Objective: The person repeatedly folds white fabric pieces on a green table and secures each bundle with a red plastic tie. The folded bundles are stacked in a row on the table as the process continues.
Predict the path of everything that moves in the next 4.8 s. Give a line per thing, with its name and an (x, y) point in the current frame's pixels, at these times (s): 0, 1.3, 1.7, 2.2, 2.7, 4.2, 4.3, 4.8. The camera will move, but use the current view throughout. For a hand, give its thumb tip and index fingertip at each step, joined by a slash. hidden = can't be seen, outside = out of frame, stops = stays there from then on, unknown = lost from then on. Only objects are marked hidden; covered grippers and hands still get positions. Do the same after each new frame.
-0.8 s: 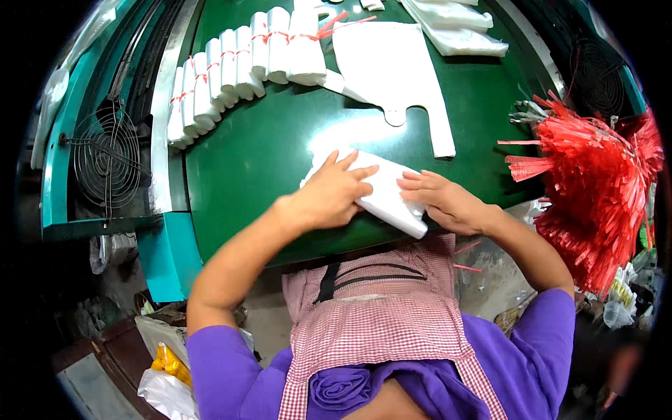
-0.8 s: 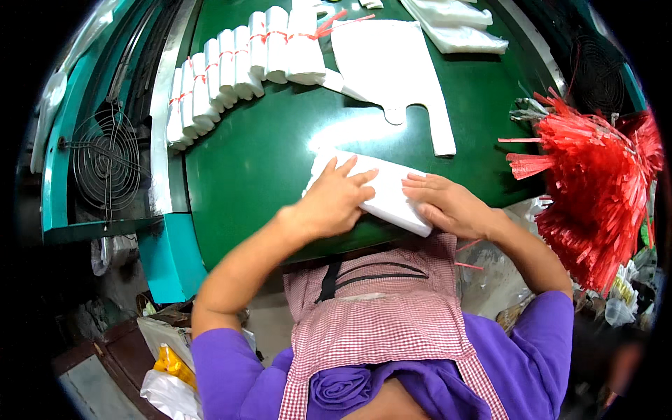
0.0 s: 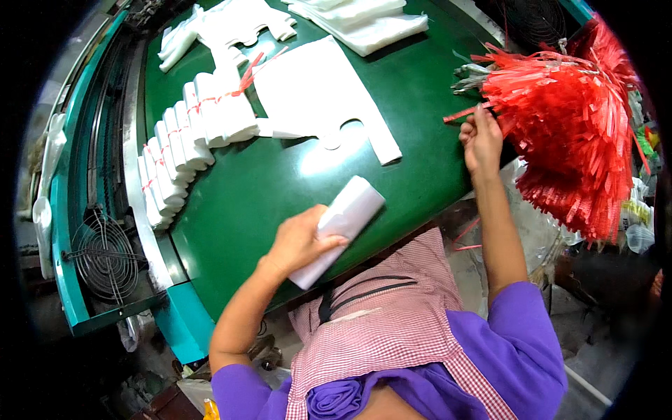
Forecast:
folded white bag bundle: (338, 231) (330, 226) (313, 226) (261, 155) (248, 93) stops
red plastic tie: (465, 113) (284, 188) (341, 237) (268, 177) (250, 81) stops
stack of white plastic bags: (311, 89) (311, 89) (311, 89) (311, 89) (317, 90) (314, 165) (314, 165) (311, 153)
left hand: (345, 242)/(330, 217) (318, 214)/(317, 215) (328, 240)/(323, 238) (226, 192)/(225, 193) (225, 193)/(225, 193) (308, 288)/(305, 247) (298, 278)/(300, 249) (313, 201)/(313, 187)
right hand: (474, 105)/(471, 105) (332, 254)/(332, 248) (327, 225)/(325, 223) (307, 164)/(289, 131) (269, 110)/(265, 83) (403, 236)/(375, 217) (402, 230)/(379, 222) (330, 194)/(330, 185)

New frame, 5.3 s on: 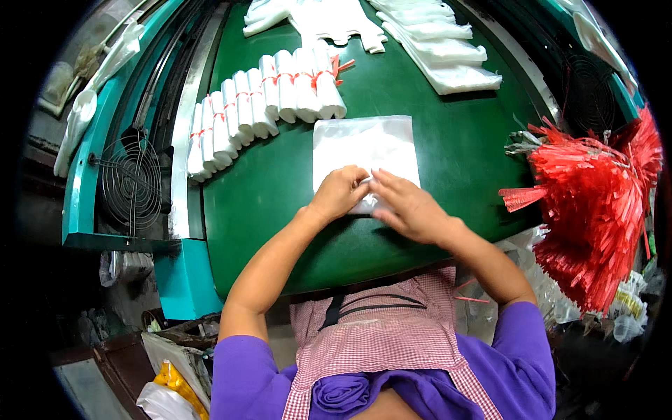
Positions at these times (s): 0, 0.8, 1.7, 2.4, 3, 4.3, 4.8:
stack of white plastic bags: (365, 164) (365, 221) (371, 218) (336, 237) (326, 188) (369, 216) (347, 212)
red plastic tie: hidden hidden hidden (467, 173) (406, 142) (359, 217) (328, 195)
left hand: (367, 189)/(371, 176) (345, 247)/(356, 236) (348, 210)/(351, 195) (341, 247)/(346, 228) (322, 197)/(326, 186) (348, 201)/(350, 191) (323, 170)/(320, 178)
right hand: (381, 212)/(377, 179) (400, 232)/(381, 217) (395, 214)/(402, 203) (399, 191)/(392, 193) (397, 272)/(398, 265) (367, 226)/(367, 225) (364, 239)/(367, 218)

